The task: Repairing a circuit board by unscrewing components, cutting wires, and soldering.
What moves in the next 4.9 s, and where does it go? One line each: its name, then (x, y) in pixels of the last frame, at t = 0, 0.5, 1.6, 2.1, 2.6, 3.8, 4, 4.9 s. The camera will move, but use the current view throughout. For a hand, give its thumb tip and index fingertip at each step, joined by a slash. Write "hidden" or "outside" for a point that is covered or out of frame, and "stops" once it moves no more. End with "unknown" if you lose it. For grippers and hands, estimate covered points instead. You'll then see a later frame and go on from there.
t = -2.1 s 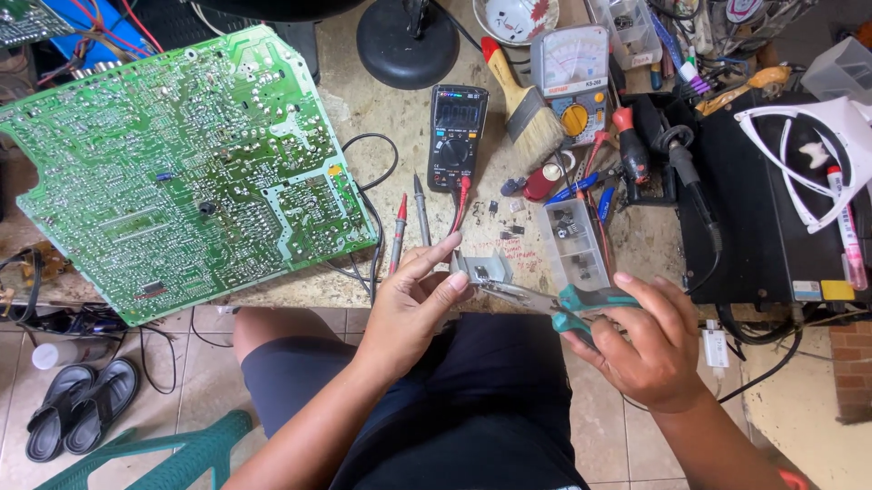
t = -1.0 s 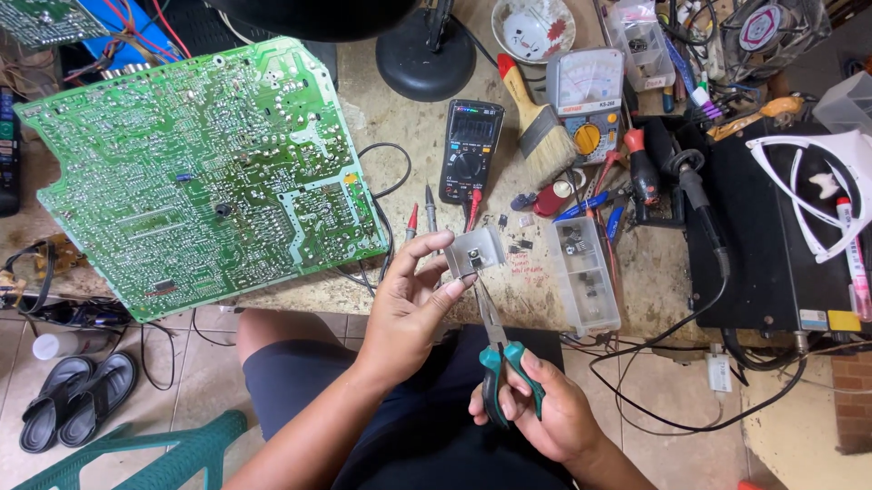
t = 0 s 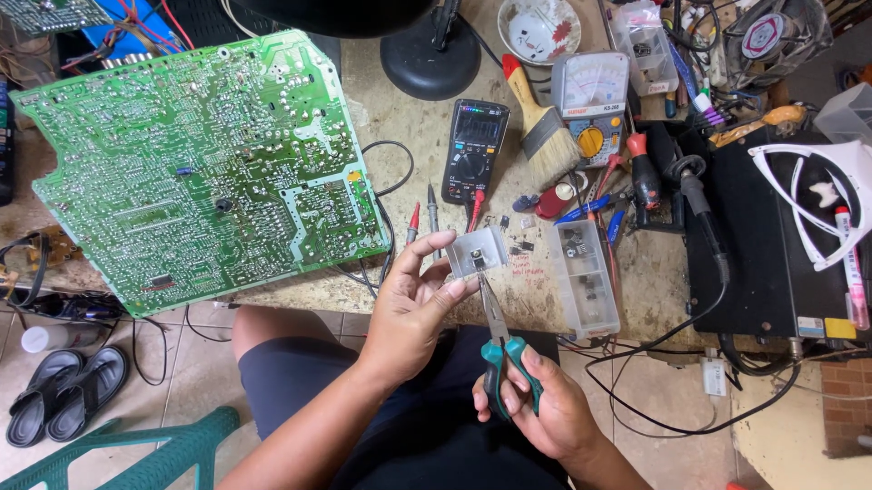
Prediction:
metal heatsink with transistor: (476, 250) (474, 252) (468, 252) (471, 261) (474, 268) (378, 325) (373, 328) (385, 322)
green-handled needle-nose pliers: (500, 336) (499, 336) (500, 339) (526, 334) (663, 314) (659, 281) stops
left hand: (463, 284)/(451, 239) (465, 285)/(451, 244) (452, 283)/(440, 234) (448, 266)/(448, 228) (447, 284)/(442, 238) (359, 355)/(347, 301) (354, 359)/(342, 306) (367, 350)/(357, 300)
right hand: (530, 353)/(524, 389) (528, 353)/(520, 391) (531, 362)/(528, 398) (541, 365)/(520, 365) (671, 351)/(646, 353) (591, 303)/(629, 273) (557, 301)/(596, 268) (468, 292)/(451, 265)

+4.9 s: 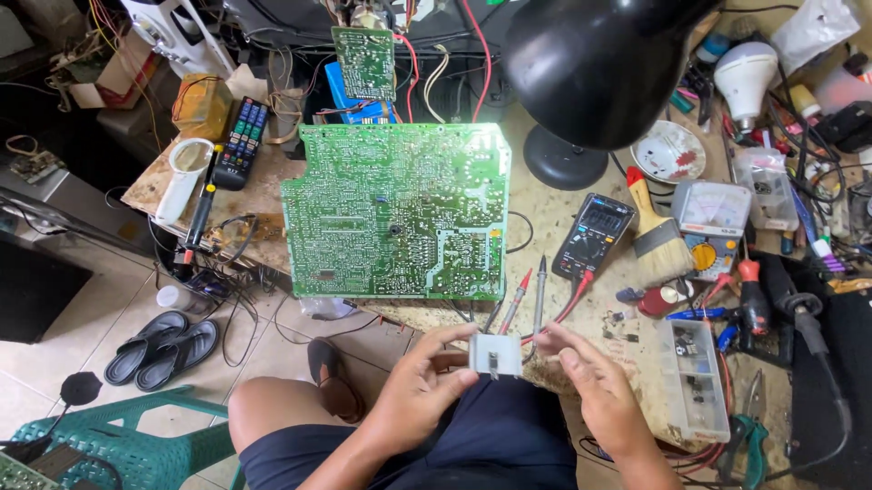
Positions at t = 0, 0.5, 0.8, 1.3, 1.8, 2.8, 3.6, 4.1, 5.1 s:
metal heatsink with transistor: (495, 355) (573, 343) (571, 340) (571, 340) (571, 340) (571, 340) (571, 340) (571, 340) (578, 355)
large TV circuit board: (401, 211) (401, 211) (401, 211) (404, 273) (407, 333) (406, 333) (373, 208) (365, 205) (360, 198)
white cardboard box: hidden hidden hidden (388, 156) (389, 156) (380, 196) hidden hidden hidden
left hand: (473, 375)/(475, 331) (395, 272)/(366, 234) (275, 188)/(260, 210) (246, 276)/(264, 259) (244, 317)/(255, 320) (230, 317)/(253, 325) (255, 221)/(233, 203) (260, 222)/(243, 200) (392, 333)/(386, 328)
right hand: (566, 355)/(550, 328) (591, 347)/(592, 330) (533, 253)/(528, 222) (523, 302)/(520, 289) (449, 200)/(447, 131) (555, 349)/(535, 329) (486, 218)/(486, 220) (546, 249)/(545, 244) (598, 374)/(575, 327)

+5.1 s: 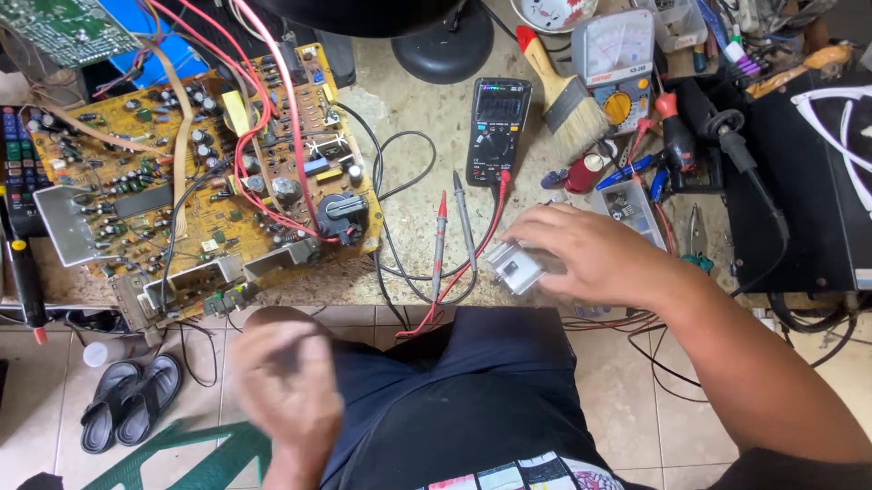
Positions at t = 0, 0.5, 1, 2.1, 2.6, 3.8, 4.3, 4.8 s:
metal heatsink with transistor: (515, 268) (464, 161) (312, 94) (296, 111) (297, 108) (299, 115) (298, 117) (291, 113)
left hand: (299, 339)/(285, 341) (263, 258)/(245, 237) (289, 191)/(280, 144) (288, 198)/(289, 160) (288, 198)/(287, 159) (293, 200)/(282, 159) (311, 205)/(278, 138) (311, 201)/(277, 139)
right hand: (539, 280)/(504, 240) (475, 197)/(465, 118) (337, 128)/(313, 53) (322, 153)/(296, 78) (324, 144)/(298, 76) (330, 144)/(302, 83) stops

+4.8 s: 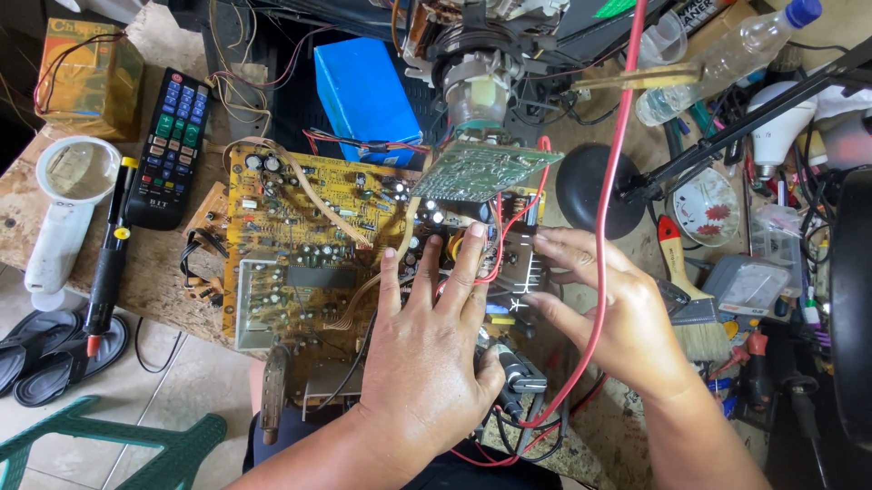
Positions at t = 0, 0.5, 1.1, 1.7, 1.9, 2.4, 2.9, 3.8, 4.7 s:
metal heatsink with transistor: (515, 264) (513, 266) (586, 306) (616, 331) (581, 293) (555, 289) (554, 267) (540, 272) (542, 273)
large TV circuit board: (365, 272) (365, 272) (365, 272) (365, 272) (365, 272) (361, 292) (358, 291) stops
left hand: (494, 355)/(480, 273) (494, 357)/(484, 278) (528, 358)/(527, 327) (411, 444)/(360, 436) (147, 302)/(126, 271) (203, 277)/(215, 274) (195, 282)/(206, 287) (196, 284)/(212, 286) (203, 275)/(212, 286)
right hand: (532, 302)/(538, 245) (530, 304)/(538, 249) (589, 350)/(638, 297) (629, 359)/(666, 337) (585, 337)/(619, 289) (565, 326)/(593, 280) (562, 308)/(578, 254) (548, 306)/(557, 251) (551, 308)/(559, 251)

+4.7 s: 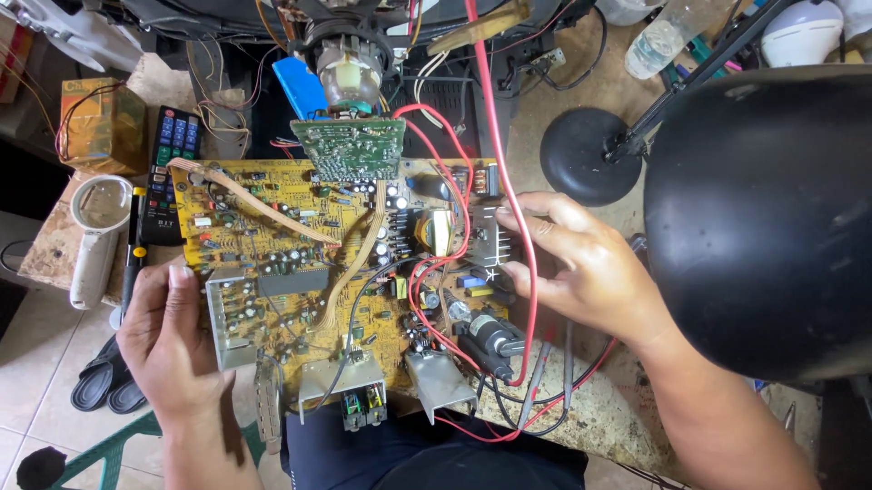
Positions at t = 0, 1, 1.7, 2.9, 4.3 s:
metal heatsink with transistor: (488, 240) (482, 239) (488, 234) (497, 228) (500, 223)
right hand: (504, 273)/(498, 216) (497, 268)/(492, 222) (506, 268)/(503, 220) (509, 254)/(509, 215) (512, 248)/(509, 209)

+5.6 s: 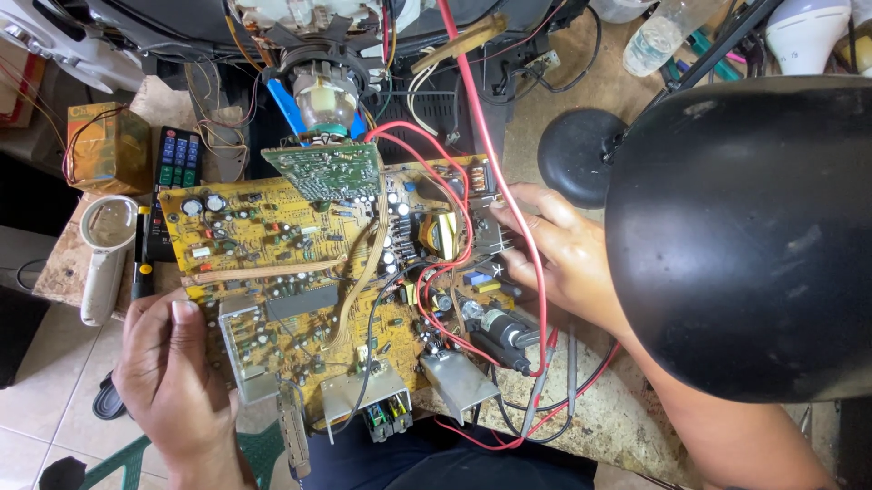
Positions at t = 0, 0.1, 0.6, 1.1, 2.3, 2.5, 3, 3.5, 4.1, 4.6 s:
metal heatsink with transistor: (486, 230) (488, 231) (488, 230) (491, 231) (512, 223) (542, 213) hidden hidden (513, 227) (477, 227)
large TV circuit board: (341, 290) (344, 290) (341, 288) (347, 287) (362, 285) (359, 290) (359, 290) (359, 290) (359, 290) (367, 282)
left hand: (191, 308)/(196, 301) (194, 306)/(199, 297) (197, 305)/(199, 297) (196, 300)/(203, 297) (199, 285)/(207, 294) (266, 294)/(260, 283) (455, 277)/(453, 256) (448, 288)/(449, 257) (445, 299)/(446, 250) (234, 277)/(211, 253)
right hand: (503, 251)/(493, 212) (504, 251)/(497, 210) (504, 248)/(496, 210) (509, 250)/(500, 217) (524, 262)/(546, 216) (550, 246)/(560, 208) (563, 247)/(557, 213) (555, 261)/(564, 224) (522, 270)/(544, 205) (495, 260)/(485, 193)

